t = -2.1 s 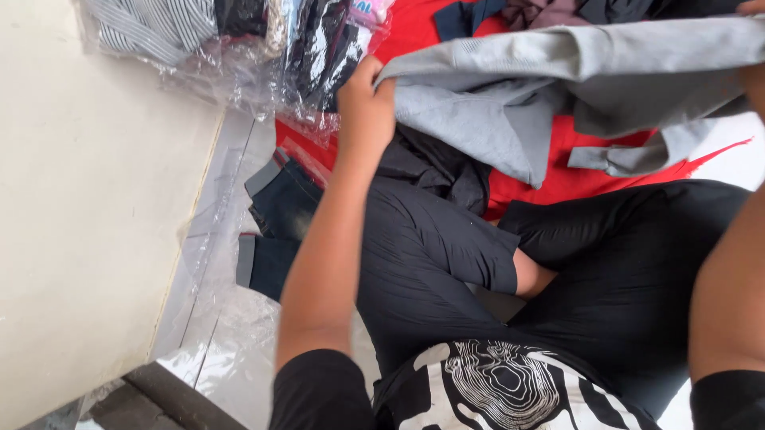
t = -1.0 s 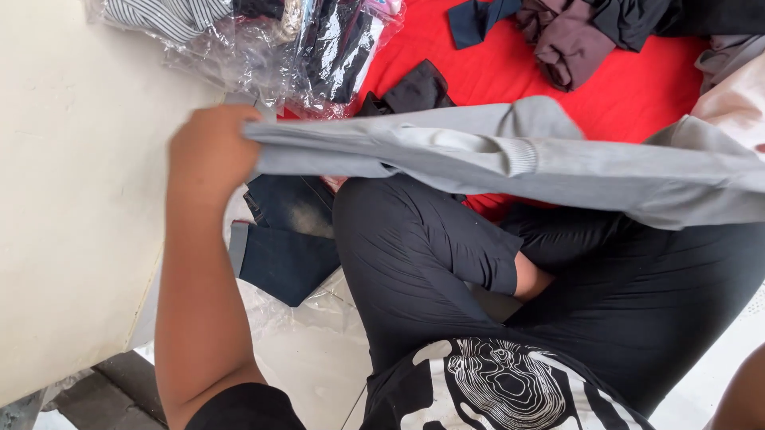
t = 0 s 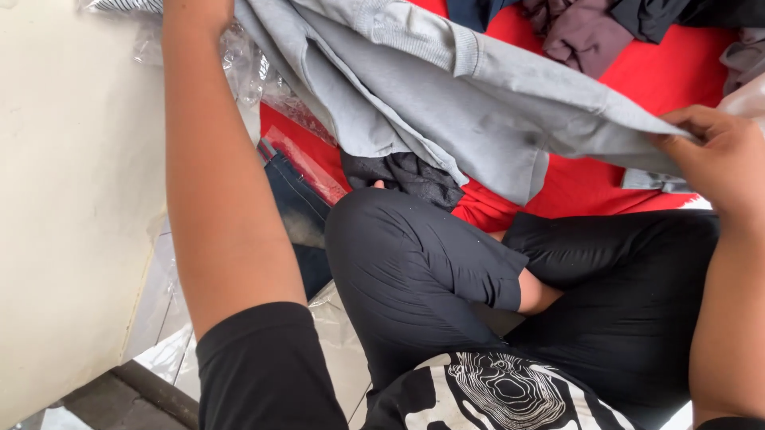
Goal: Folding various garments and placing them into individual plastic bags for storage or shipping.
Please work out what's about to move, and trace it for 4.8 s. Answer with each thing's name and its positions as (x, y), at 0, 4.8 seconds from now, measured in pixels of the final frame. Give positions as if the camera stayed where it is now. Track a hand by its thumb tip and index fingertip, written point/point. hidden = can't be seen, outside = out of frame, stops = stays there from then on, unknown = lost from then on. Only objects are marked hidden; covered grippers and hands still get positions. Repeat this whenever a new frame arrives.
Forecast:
grey Los Angeles sweatshirt: (460, 90) (575, 79)
left hand: (236, 18)/outside (549, 171)/(542, 162)

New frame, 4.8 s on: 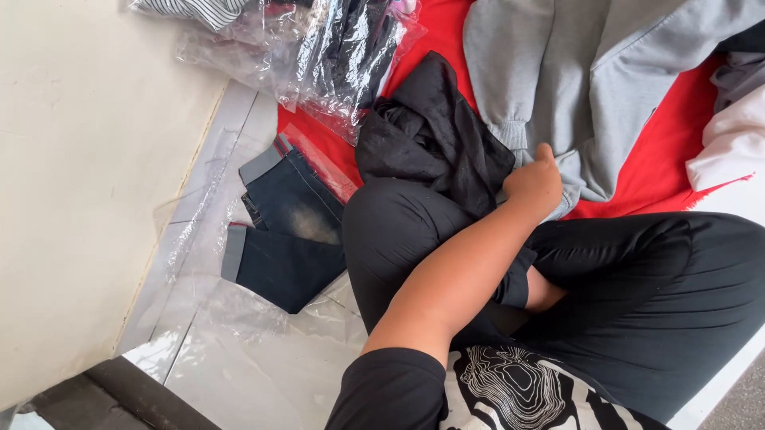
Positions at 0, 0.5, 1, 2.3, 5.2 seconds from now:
grey Los Angeles sweatshirt: (580, 84) (562, 89) (559, 97) (566, 96) (573, 106)
left hand: (550, 173)/(543, 164) (503, 227)/(495, 214) (520, 200)/(507, 194) (485, 108)/(481, 111) (494, 142)/(488, 128)

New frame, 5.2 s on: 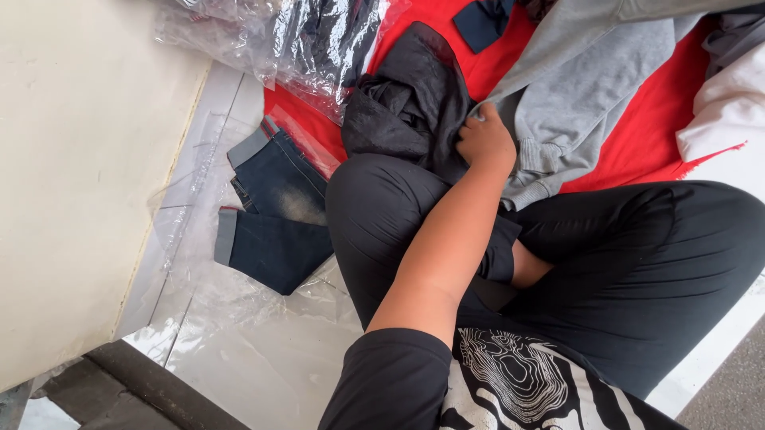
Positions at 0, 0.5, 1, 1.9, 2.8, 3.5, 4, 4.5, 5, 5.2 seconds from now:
grey Los Angeles sweatshirt: (574, 96) (575, 100) (574, 102) (582, 89) (586, 83) (586, 103) (577, 111) (564, 121) (564, 114) (558, 115)
left hand: (492, 133)/(486, 118) (497, 128)/(496, 124) (520, 143)/(507, 129) (525, 145)/(509, 148) (517, 107)/(533, 115) (552, 85)/(564, 78) (562, 122)/(563, 122) (519, 101)/(508, 119) (512, 103)/(501, 100) (497, 102)/(494, 106)

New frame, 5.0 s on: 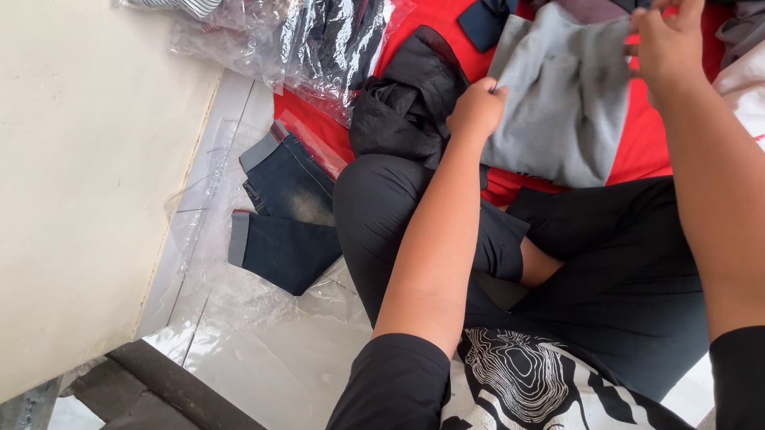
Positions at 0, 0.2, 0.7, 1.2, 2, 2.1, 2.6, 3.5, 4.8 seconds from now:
left hand: (506, 90)/(496, 88) (492, 91)/(490, 95) (483, 93)/(478, 99) (534, 133)/(537, 129) (521, 144)/(524, 136) (523, 145)/(524, 138) (546, 129)/(546, 110) (515, 55)/(515, 71) (501, 98)/(483, 93)
right hand: (642, 17)/(653, 2) (616, 65)/(650, 39) (630, 69)/(649, 41) (617, 71)/(612, 59) (571, 124)/(559, 83) (568, 133)/(557, 97) (566, 138)/(566, 110) (588, 101)/(602, 69) (520, 124)/(533, 71)

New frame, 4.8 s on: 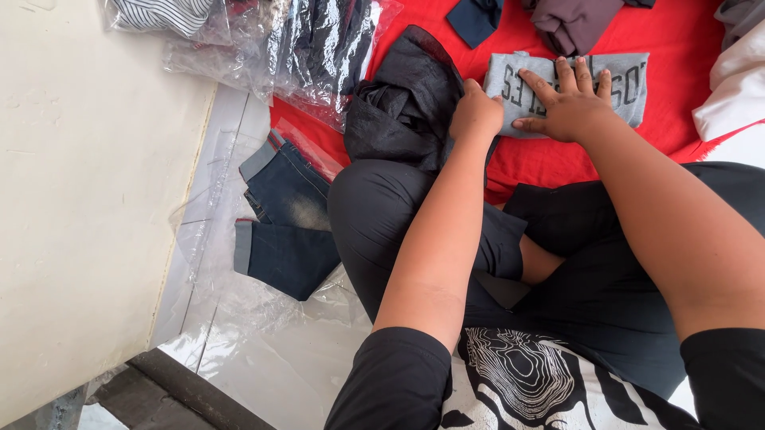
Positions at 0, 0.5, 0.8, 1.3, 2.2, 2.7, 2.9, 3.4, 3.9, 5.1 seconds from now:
clear plastic bag: (259, 204) (259, 204) (259, 204) (259, 204) (259, 204) (253, 208) (252, 208) (248, 211) (250, 211) (84, 137)
left hand: (494, 97)/(477, 93) (496, 99)/(478, 98) (495, 100)/(479, 99) (504, 105)/(484, 98) (231, 236)/(223, 236) (249, 250)/(235, 256) (244, 255)/(232, 256) (239, 271)/(225, 276) (220, 280)/(219, 279) (146, 196)/(135, 189)
right hand: (515, 122)/(527, 68) (514, 122)/(526, 69) (513, 122)/(526, 70) (514, 119)/(526, 72) (526, 128)/(531, 81) (526, 129)/(533, 82) (527, 130)/(533, 81) (528, 127)/(532, 79) (531, 130)/(534, 79) (537, 120)/(540, 71)

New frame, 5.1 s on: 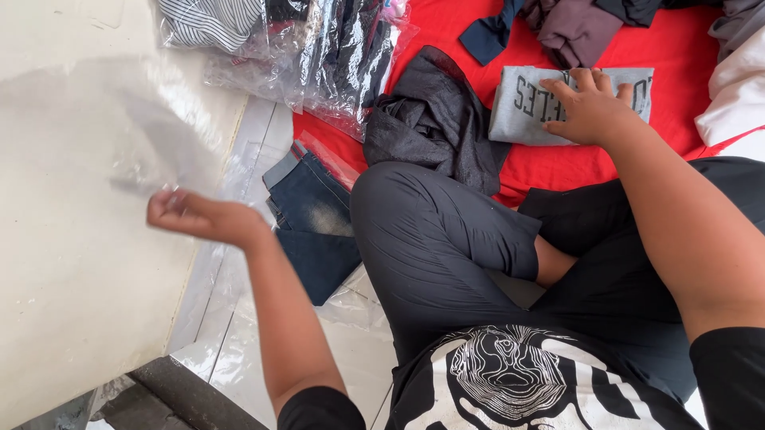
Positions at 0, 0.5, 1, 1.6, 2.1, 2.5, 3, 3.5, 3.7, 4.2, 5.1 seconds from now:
clear plastic bag: (137, 131) (338, 50) (523, 67) (560, 42) (622, 38) (559, 61) (527, 50) (525, 53) (521, 47) (518, 33) (485, 45)
left hand: (178, 196)/(170, 189) (317, 82)/(313, 72) (452, 51)/(455, 38) (478, 63)/(477, 12) (479, 45)/(487, 13) (465, 39)/outside (540, 94)/(517, 67) (529, 81)/(530, 55) (535, 83)/(529, 60) (498, 59)/(497, 40) (474, 38)/(470, 6)
right hand: (546, 128)/(548, 81) (549, 117)/(552, 71) (662, 9)/(647, 8) outside (687, 25)/outside (587, 71)/(585, 71) (546, 110)/(536, 89) (539, 105)/(538, 85) (534, 107)/(537, 89) (538, 112)/(516, 87) (553, 133)/(525, 89)

